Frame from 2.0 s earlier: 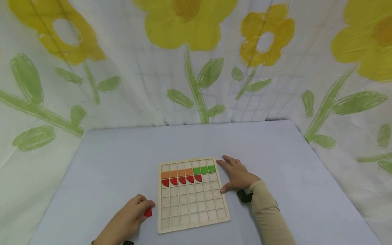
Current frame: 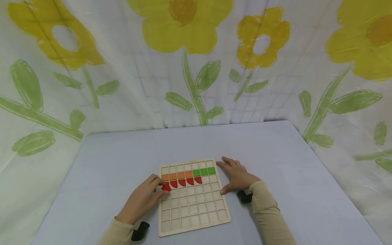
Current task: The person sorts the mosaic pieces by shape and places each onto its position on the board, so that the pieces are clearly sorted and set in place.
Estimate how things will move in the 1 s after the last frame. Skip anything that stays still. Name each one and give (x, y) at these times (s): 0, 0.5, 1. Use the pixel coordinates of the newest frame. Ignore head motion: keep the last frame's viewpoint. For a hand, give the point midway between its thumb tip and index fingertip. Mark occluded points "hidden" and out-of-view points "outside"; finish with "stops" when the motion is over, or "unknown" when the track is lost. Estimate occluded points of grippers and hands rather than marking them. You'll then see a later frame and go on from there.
red quarter-circle mosaic piece: (167, 187) (195, 179) (203, 181)
left hand: (165, 191) (193, 181) (202, 181)

